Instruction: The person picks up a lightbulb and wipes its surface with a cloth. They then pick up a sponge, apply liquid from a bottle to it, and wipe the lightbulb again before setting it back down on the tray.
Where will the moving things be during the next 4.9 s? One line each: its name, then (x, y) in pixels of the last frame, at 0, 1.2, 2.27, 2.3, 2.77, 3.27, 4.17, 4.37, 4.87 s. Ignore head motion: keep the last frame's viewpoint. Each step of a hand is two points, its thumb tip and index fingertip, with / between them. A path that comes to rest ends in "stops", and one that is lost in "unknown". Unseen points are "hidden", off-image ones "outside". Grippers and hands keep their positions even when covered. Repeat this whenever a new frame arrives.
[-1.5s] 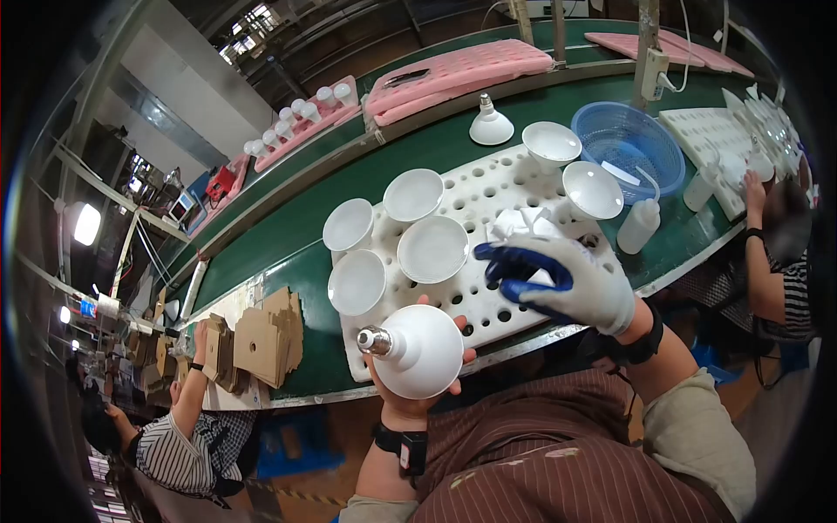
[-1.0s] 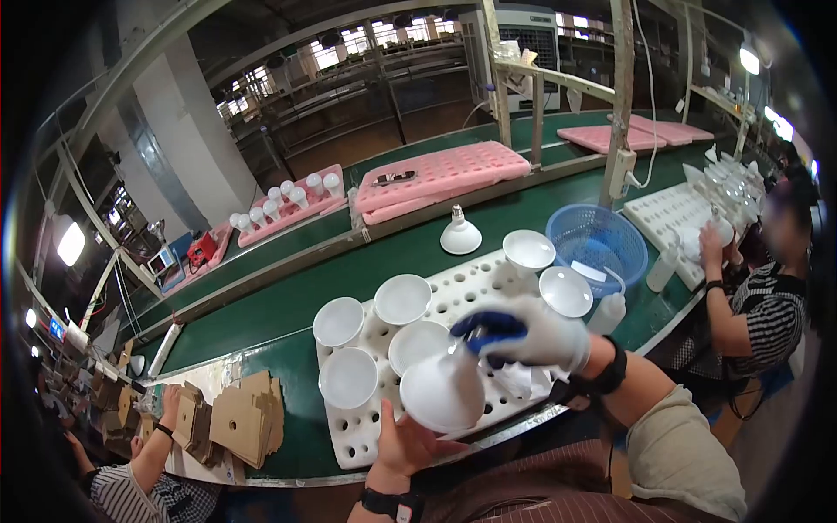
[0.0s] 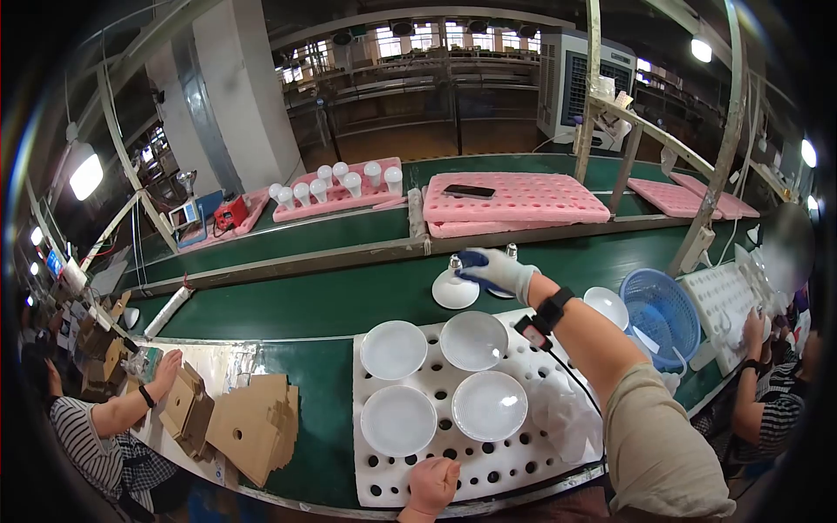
white reflector lightbulb: (455, 288) (449, 340) stops
white reflector lightbulb: (473, 340) (523, 344) (514, 489) (510, 492) (478, 483) (461, 460) (459, 464) (460, 464) (481, 458)
white rectangular sponge: (645, 340) (645, 340) (645, 340) (645, 340) (645, 340) (645, 340) (638, 337) (673, 286) (535, 474)
left hand: (461, 462)/(452, 472) (459, 457)/(454, 462) (514, 521)/(509, 480) (512, 520)/(509, 480) (485, 492)/(477, 478) (467, 471)/(457, 446) (483, 476)/(479, 455) (479, 476)/(467, 451) (489, 471)/(488, 462)
right hand: (459, 270)/(455, 263) (539, 326)/(519, 322) (546, 468)/(529, 450) (545, 466)/(526, 450) (566, 437)/(557, 418) (650, 383)/(656, 356) (646, 342)/(636, 321) (672, 306)/(671, 279) (553, 498)/(539, 473)

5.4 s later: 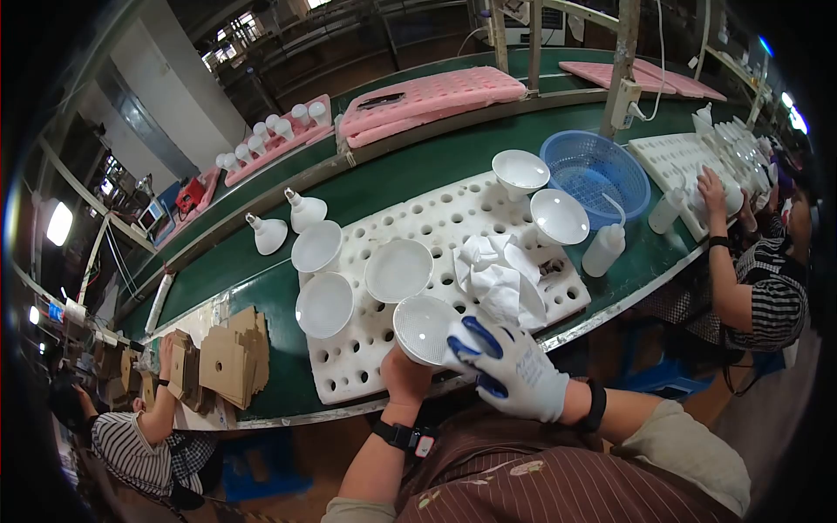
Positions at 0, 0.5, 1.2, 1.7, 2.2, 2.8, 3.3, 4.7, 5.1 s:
white reflector lightbulb: (429, 329) (428, 332) (378, 371) (419, 359) (411, 378) (437, 382) (443, 377) stops
white rectangular sponge: (463, 341) (453, 313) (469, 328) (466, 325) (443, 328) (449, 325) (451, 316) stops
left hand: (434, 347)/(425, 340) (434, 350)/(427, 342) (360, 367)/(382, 341) (444, 375)/(430, 346) (406, 384)/(397, 357) (435, 373)/(423, 350) (428, 372)/(426, 349) (426, 368)/(418, 354) (424, 367)/(418, 353)
right hand: (478, 381)/(451, 343) (474, 353)/(452, 317) (488, 353)/(465, 307) (452, 358)/(450, 316) (443, 366)/(439, 316) (450, 351)/(450, 313) (453, 341)/(455, 306) stops

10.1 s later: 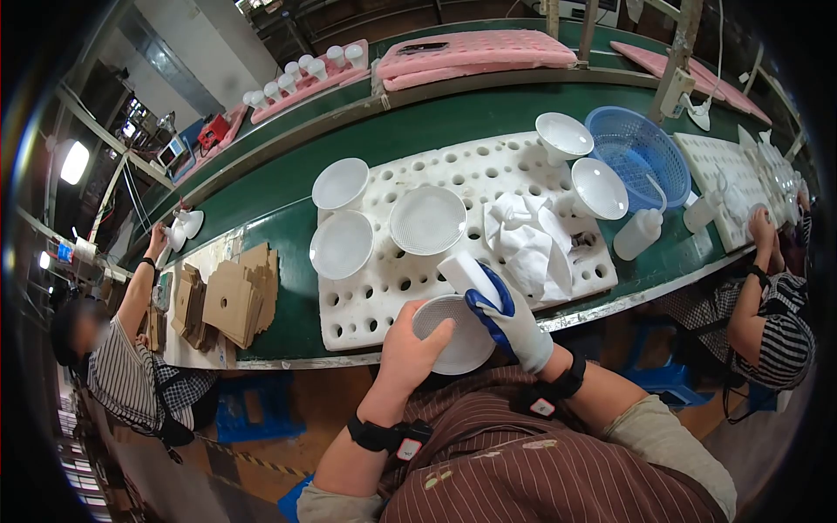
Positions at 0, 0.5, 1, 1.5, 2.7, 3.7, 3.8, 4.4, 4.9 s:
white reflector lightbulb: (454, 333) (456, 329) (468, 328) (461, 317) (403, 325) (422, 316) (419, 314) (439, 313) (451, 338)
white rectangular sponge: (468, 278) (472, 269) (483, 261) (489, 249) (463, 294) (579, 127) (596, 109) (620, 167) hidden
crumpled white cloth: (528, 245) (528, 245) (528, 245) (528, 245) (528, 245) (528, 245) (528, 245) (512, 280) (464, 307)
left hand: (436, 321)/(435, 306) (436, 332)/(432, 300) (469, 380)/(450, 287) (472, 333)/(465, 293) (368, 303)/(401, 290) (404, 313)/(419, 290) (409, 315)/(420, 288) (446, 329)/(439, 311) (448, 332)/(447, 319)
right hand: (467, 302)/(473, 265) (472, 292)/(476, 261) (487, 274)/(484, 257) (487, 267)/(492, 240) (481, 329)/(475, 285) (574, 146)/(579, 120) (595, 126)/(603, 105) (507, 263)/(496, 233) (451, 267)/(443, 269)

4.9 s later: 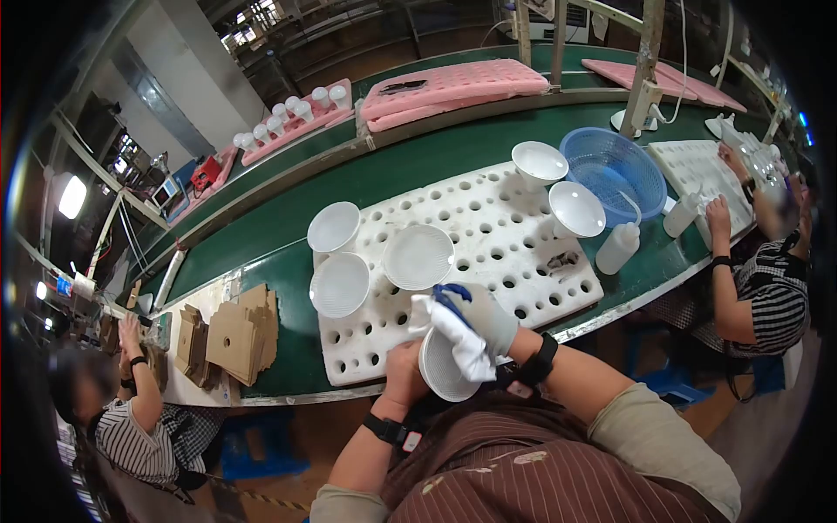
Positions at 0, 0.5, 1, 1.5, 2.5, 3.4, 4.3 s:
white reflector lightbulb: (447, 365) (400, 368) (403, 378) (445, 356) (458, 365) (475, 356) (476, 360)
crumpled white cloth: (456, 335) (474, 338) (475, 348) (472, 413) hidden hidden hidden
left hand: (444, 359)/(442, 347) (370, 346)/(403, 329) (429, 365)/(426, 345) (450, 356)/(444, 331) (436, 355)/(434, 326) (446, 370)/(439, 323) (449, 365)/(449, 328)
right hand: (442, 298)/(435, 301) (464, 312)/(456, 278) (454, 305)/(445, 294) (445, 376)/(433, 326) (463, 359)/(451, 322) (466, 362)/(458, 326) (469, 356)/(465, 317)

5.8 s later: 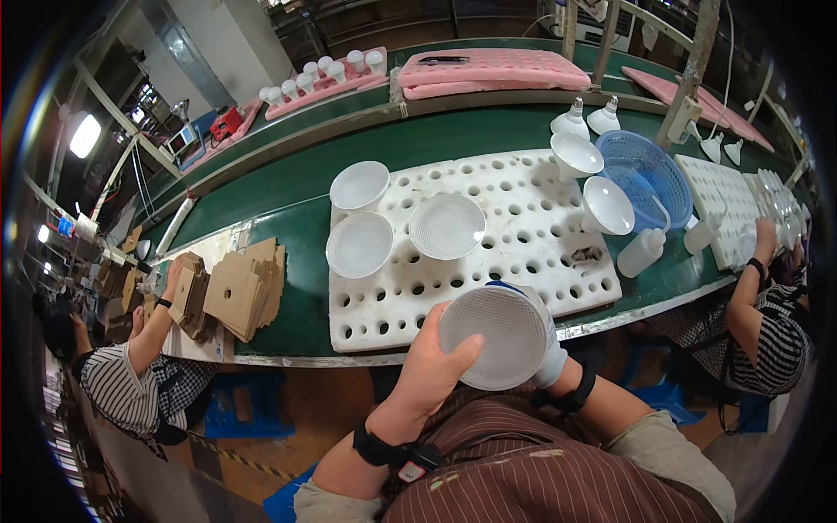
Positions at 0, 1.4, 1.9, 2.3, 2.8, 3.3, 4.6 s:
left hand: (475, 342)/(472, 303) (464, 325)/(465, 302) (463, 326)/(468, 297) (469, 334)/(476, 302) (462, 332)/(475, 305) (469, 339)/(482, 309) (464, 331)/(479, 316)

